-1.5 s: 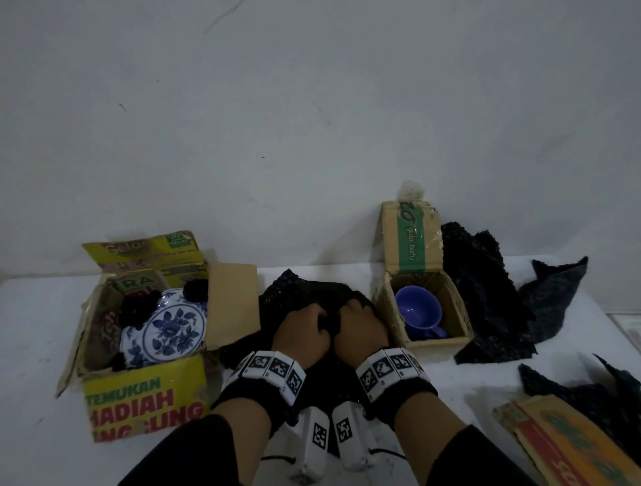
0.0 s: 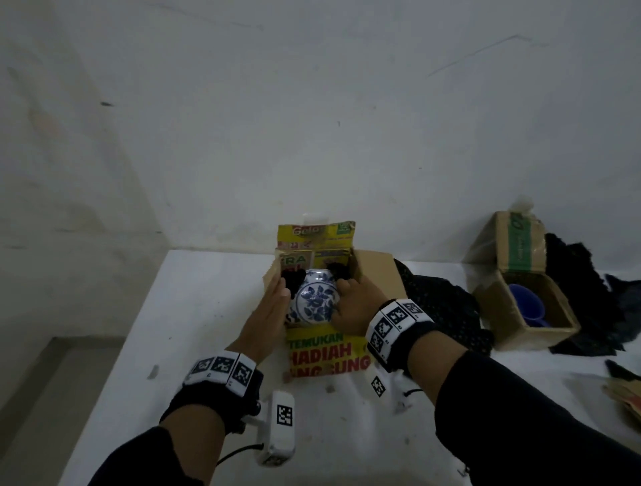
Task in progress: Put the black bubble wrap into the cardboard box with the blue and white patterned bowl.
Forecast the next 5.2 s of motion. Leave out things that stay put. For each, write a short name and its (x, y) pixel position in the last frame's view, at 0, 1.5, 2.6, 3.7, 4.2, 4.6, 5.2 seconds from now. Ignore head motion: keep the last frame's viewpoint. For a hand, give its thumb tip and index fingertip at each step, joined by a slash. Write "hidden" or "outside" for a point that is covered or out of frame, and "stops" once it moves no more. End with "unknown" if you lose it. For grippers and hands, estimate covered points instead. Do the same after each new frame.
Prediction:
black bubble wrap sheet: (443, 306) (443, 306) (423, 329) (437, 302) (343, 289) (329, 288) (317, 287)
left hand: (291, 287)/(286, 273) (321, 289)/(311, 270) (403, 321)/(390, 291) (424, 284)/(414, 258) (311, 290)/(297, 249) (284, 277)/(263, 257) (293, 285)/(276, 262)
right hand: (331, 306)/(346, 304) (370, 302)/(374, 306) (465, 350)/(474, 318) (489, 303)/(501, 292) (381, 290)/(370, 293) (365, 264)/(379, 252) (355, 275)/(351, 265)

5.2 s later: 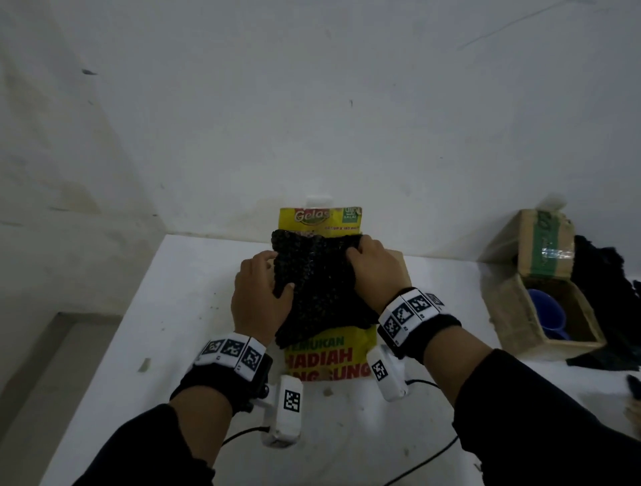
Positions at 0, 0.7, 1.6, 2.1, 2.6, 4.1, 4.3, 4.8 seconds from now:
yellow printed cardboard box: (325, 346) (325, 346) (325, 346) (325, 346) (325, 346) (325, 346) (325, 346) (326, 303)
black bubble wrap sheet: (319, 284) (317, 277) (321, 273) (320, 272) (312, 274) (291, 272) (314, 266) (318, 269)
left hand: (292, 282)/(275, 256) (288, 272)/(282, 251) (276, 281)/(275, 258) (276, 280)/(274, 256) (278, 279)/(276, 255) (278, 278)/(276, 256) (276, 279)/(274, 256) (258, 278)/(241, 267)
right hand: (360, 273)/(356, 262) (313, 315)/(309, 278) (292, 301)/(288, 277) (295, 309)/(289, 277) (305, 306)/(320, 287) (296, 297)/(308, 251) (282, 307)/(291, 259) (382, 277)/(389, 245)

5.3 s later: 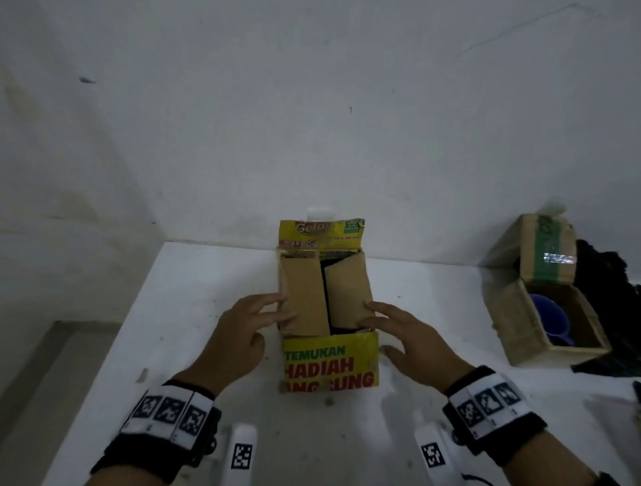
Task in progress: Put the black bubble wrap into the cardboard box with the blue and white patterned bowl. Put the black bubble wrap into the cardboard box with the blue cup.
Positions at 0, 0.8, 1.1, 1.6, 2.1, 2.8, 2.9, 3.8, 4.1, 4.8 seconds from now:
yellow printed cardboard box: (327, 309) (322, 296) (323, 298) (323, 292) (325, 292) (327, 302) stops
left hand: (249, 336)/(298, 311) (288, 310)/(265, 274) (290, 312)/(268, 273) (289, 312)/(279, 278) (288, 311)/(280, 278) (439, 390)/(424, 330) (532, 443)/(525, 374) outside outside outside
right hand: (382, 342)/(360, 319) (347, 246)/(367, 203) (340, 282)/(329, 261) (322, 357)/(319, 309) (327, 355)/(318, 315) (471, 439)/(464, 392) (545, 484)/(535, 429) outside outside outside

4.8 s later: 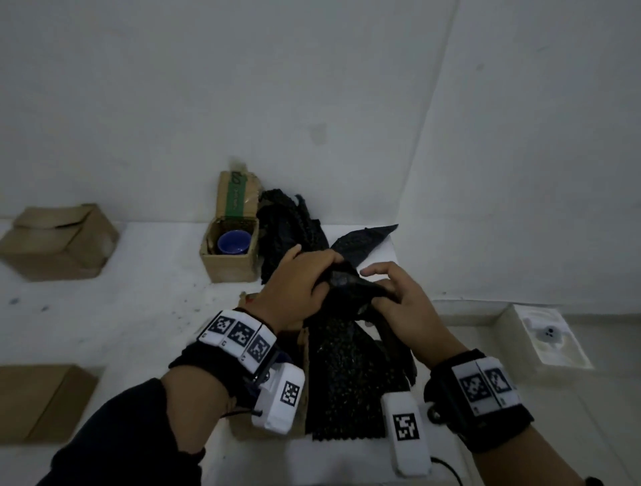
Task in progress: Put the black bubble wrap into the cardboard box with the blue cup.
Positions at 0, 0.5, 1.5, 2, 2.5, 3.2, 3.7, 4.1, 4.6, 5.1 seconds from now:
black bubble wrap piece: (349, 293) (275, 294) (255, 345) (248, 365) (233, 373) (240, 374) (244, 370) (255, 354) (255, 348) (258, 343)
left hand: (326, 281)/(343, 260) (256, 280)/(278, 269) (234, 374)/(244, 329) (232, 374)/(242, 330) (231, 361)/(222, 324) (229, 352)/(238, 332) (229, 355)/(237, 332) stops
right hand: (376, 302)/(362, 278) (272, 296)/(285, 282) (274, 374)/(279, 350) (261, 368)/(268, 351) (236, 387)/(232, 352) (241, 367)/(243, 362) (242, 390)/(245, 377) (248, 364)/(278, 346) (248, 367)/(282, 335) (251, 392)/(272, 347)

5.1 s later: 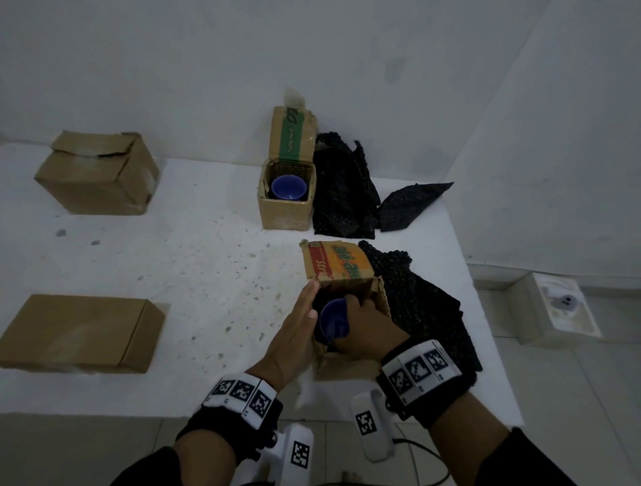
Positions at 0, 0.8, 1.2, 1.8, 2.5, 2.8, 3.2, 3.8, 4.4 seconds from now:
black bubble wrap piece: (333, 293) (324, 311) (343, 301) (343, 301) hidden hidden hidden hidden hidden
black bubble wrap piece: (391, 273) (391, 273) (399, 273) (381, 273) (404, 257) (375, 257) (333, 285) (322, 304) (321, 307)
left hand: (319, 306)/(318, 282) (311, 289)/(317, 278) (443, 304)/(436, 263) (412, 315)/(386, 279) (417, 275)/(421, 231) (369, 266)/(370, 258) (318, 292)/(332, 286) (322, 316)/(321, 277) (315, 301)/(315, 279)
right hand: (329, 339)/(343, 297) (329, 321)/(324, 294) (428, 289)/(413, 274) (407, 300)/(392, 294) (420, 268)/(429, 261) (406, 256)/(422, 249) (366, 286)/(364, 297) (335, 318)/(334, 292) (318, 325)/(317, 318)

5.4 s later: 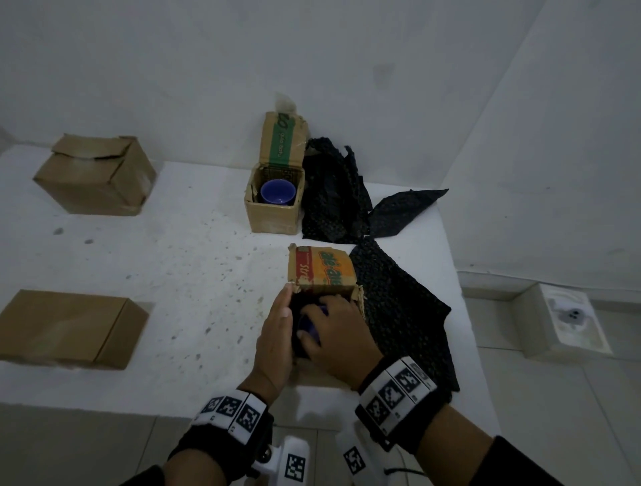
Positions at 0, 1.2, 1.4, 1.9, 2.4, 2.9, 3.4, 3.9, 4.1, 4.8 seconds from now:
black bubble wrap piece: (306, 306) (324, 296) stops
black bubble wrap piece: (406, 306) (406, 306) (398, 301) (393, 297) (439, 276) (398, 257) (324, 344) (323, 348) (311, 344) (322, 352)
left hand: (292, 306)/(292, 280) (315, 299)/(303, 278) (385, 289)/(378, 259) (397, 319)/(410, 280) (422, 276)/(423, 266) (388, 261)/(391, 255) (304, 349)/(333, 341) (319, 332)/(332, 319) (302, 312)/(304, 284) (273, 303)/(293, 284)
right hand: (298, 331)/(303, 316) (348, 318)/(337, 299) (411, 307)/(413, 277) (415, 336)/(412, 317) (472, 285)/(461, 280) (412, 273)/(404, 246) (344, 329)/(333, 329) (336, 356)/(360, 363) (323, 351)/(351, 362) (339, 338)/(348, 338)

